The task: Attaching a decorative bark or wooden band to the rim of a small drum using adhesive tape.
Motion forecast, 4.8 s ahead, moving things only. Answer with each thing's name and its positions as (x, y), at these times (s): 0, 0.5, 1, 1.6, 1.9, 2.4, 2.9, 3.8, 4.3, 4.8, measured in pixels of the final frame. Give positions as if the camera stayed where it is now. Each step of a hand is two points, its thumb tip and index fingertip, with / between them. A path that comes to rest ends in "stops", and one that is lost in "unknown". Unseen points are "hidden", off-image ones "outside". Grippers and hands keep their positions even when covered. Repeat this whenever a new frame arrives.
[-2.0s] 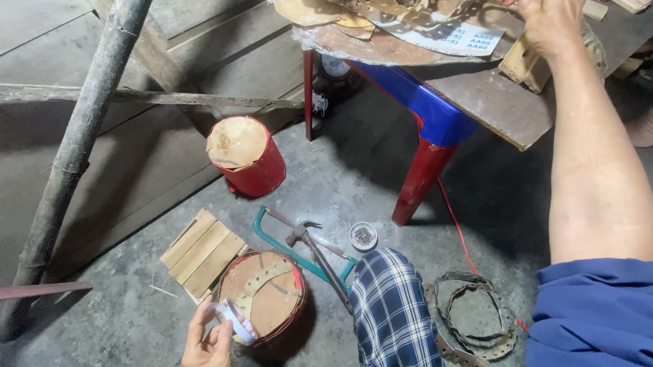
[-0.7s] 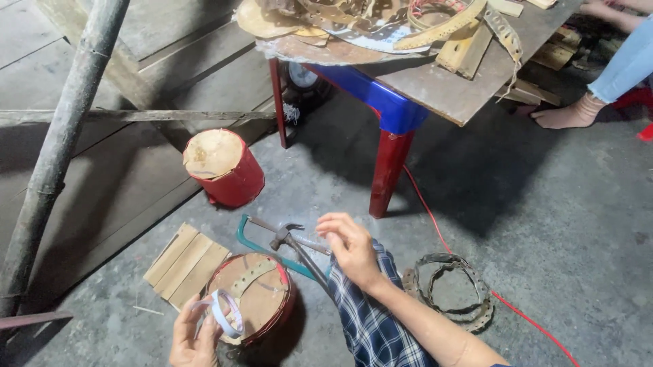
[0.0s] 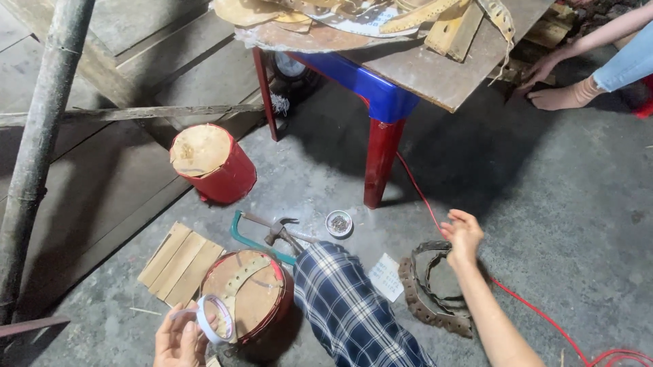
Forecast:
white tape roll: (215, 319) (216, 316) (190, 336) (172, 318) (161, 311) (178, 303) (161, 307) (151, 304) (145, 311) hidden
large scissors with pale handles: (522, 84) (522, 84) (588, 132) (459, 165) (261, 262) (203, 291) (180, 292) (199, 274) (232, 277) (232, 281)
left hand: (190, 329)/(176, 311) (189, 327)/(176, 308) (155, 343)/(147, 327) (154, 327)/(142, 307) (164, 303)/(153, 282) (208, 292)/(185, 281) (189, 298)/(160, 283) (183, 297)/(169, 276) (151, 308)/(173, 275) (177, 294)/(199, 265)
right hand: (456, 224)/(453, 212) (494, 248)/(493, 238) (608, 128)/(577, 129) (492, 189)/(490, 165) (291, 223)/(283, 221) (214, 260)/(206, 267) (211, 274)/(201, 279) (241, 295)/(232, 279) (267, 290)/(276, 263) (261, 291)/(274, 266)

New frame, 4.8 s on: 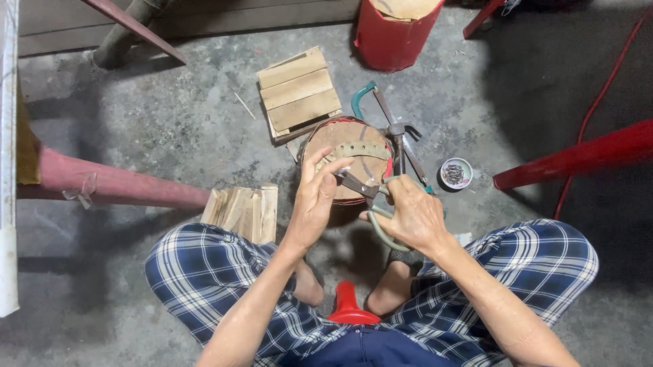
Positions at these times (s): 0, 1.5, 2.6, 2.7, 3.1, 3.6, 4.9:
white tape roll: hidden (304, 165) (415, 182) (429, 202) (397, 193) stops
large scissors with pale handles: (372, 197) (471, 218) (394, 174) stops
curved perforated band: (349, 149) (349, 149) (349, 149) (349, 149) (349, 149) (349, 149) (330, 145)
short white tape strip: hidden (268, 142) (317, 154) (316, 157) (335, 159) (345, 147) (331, 148)
left hand: (331, 173)/(353, 156) (248, 151)/(257, 131) (307, 156)/(313, 140) (301, 153)/(312, 140) (303, 158)/(326, 151) (317, 152)/(311, 143) (326, 151)/(317, 152)
right hand: (366, 215)/(392, 202) (461, 221)/(485, 231) (424, 186)/(421, 182) (444, 201)/(443, 197) (358, 170)/(362, 159) (356, 144)/(360, 144) (341, 144)/(344, 145)

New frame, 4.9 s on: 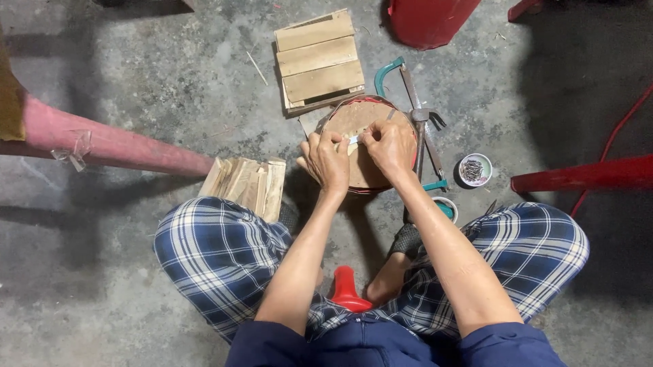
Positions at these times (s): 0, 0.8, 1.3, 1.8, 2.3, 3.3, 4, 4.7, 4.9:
curved perforated band: (354, 138) (358, 138) (362, 137) (364, 125) (359, 153) (353, 160) (352, 171) stops
left hand: (348, 143)/(338, 142) (348, 144)/(337, 139) (352, 148)/(342, 142) (343, 133)/(347, 131) (318, 152)/(322, 143) (321, 142)/(317, 136) (317, 148)/(317, 143) stops
right hand: (365, 137)/(368, 139) (372, 131)/(388, 117) (378, 141)/(388, 130) (394, 128)/(394, 128) (384, 158)/(387, 157) (372, 167)/(363, 153) (364, 179)/(359, 164) (406, 156)/(413, 138) (389, 161)/(394, 143)

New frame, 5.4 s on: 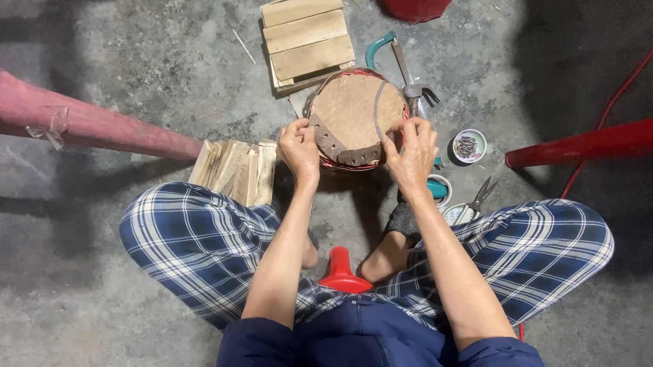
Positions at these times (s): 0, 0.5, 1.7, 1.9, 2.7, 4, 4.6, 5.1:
curved perforated band: (352, 157) (352, 159) (352, 159) (352, 157) (352, 159) (353, 157) (355, 156) (360, 144)
left hand: (314, 129)/(308, 122) (313, 129)/(307, 123) (311, 129)/(306, 124) (312, 129)/(307, 124) (351, 156)/(307, 129) (323, 143)/(307, 122) (334, 161)/(342, 141) (346, 145)/(356, 132)
right hand: (381, 139)/(390, 131) (384, 140)/(388, 132) (393, 135)/(396, 130) (398, 131)/(398, 126) (357, 152)/(409, 110) (370, 157)/(402, 125) (367, 167)/(372, 147) (379, 147)/(376, 143)

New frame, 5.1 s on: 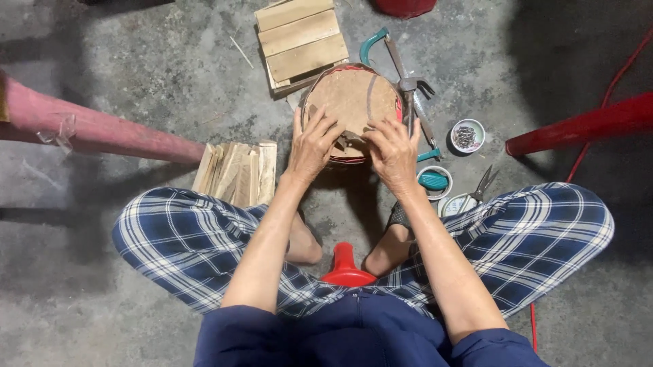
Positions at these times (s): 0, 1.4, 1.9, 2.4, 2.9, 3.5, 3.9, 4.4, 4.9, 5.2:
curved perforated band: (348, 139) (345, 176) (338, 182) (343, 181) (345, 179) (337, 153) (349, 166) (332, 167) (323, 178) (330, 184)
short white tape strip: hidden (357, 175) (347, 179) (352, 177) (348, 178) (344, 154) (348, 157) (334, 170) (327, 187) (338, 195)
left hand: (335, 141)/(343, 127) (348, 176)/(341, 193) (345, 201)/(353, 180) (344, 181)/(344, 196) (338, 181)/(335, 198) (274, 154)/(317, 138) (265, 166)/(306, 131) (271, 171)/(290, 156) (325, 178)/(322, 176) (331, 186)/(329, 189)
right hand: (366, 140)/(363, 136) (360, 161)/(369, 179) (361, 158)/(366, 173) (361, 158)/(363, 166) (362, 169)/(370, 179) (355, 161)/(358, 158) (355, 168)/(357, 165) (341, 185)/(344, 180) (333, 198)/(336, 200) (338, 182)/(340, 174)

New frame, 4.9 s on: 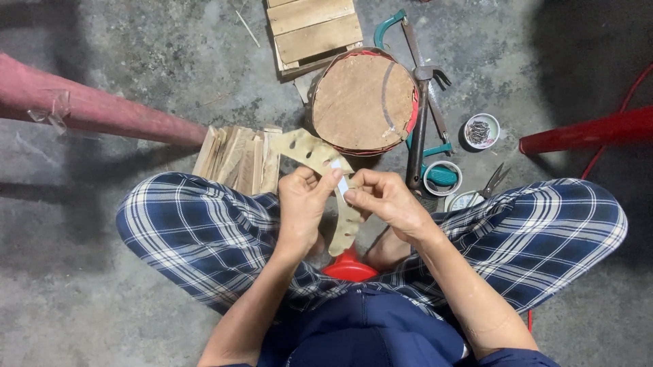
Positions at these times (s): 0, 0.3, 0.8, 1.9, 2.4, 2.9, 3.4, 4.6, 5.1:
curved perforated band: (338, 171) (347, 179) (355, 180) (359, 179) (359, 177) (360, 177) (361, 177) (366, 185) (368, 186)
short white tape strip: (341, 181) (354, 191) (366, 177) (366, 179) (363, 174) (364, 174) (365, 176) (367, 195) (367, 185)
left hand: (340, 172)/(336, 170) (347, 181)/(345, 184) (360, 179)/(363, 192) (358, 183)/(363, 203) (353, 186)/(354, 210) (353, 185)/(353, 205) (354, 188)/(354, 208) (347, 179)/(354, 200) (357, 185)/(364, 212)
right hand: (347, 193)/(349, 196) (356, 178)/(357, 169) (358, 179)/(357, 173) (365, 179)/(363, 169) (361, 183)/(368, 165) (362, 183)/(367, 167) (363, 185)/(368, 169) (367, 174)/(365, 174) (362, 189)/(367, 189)

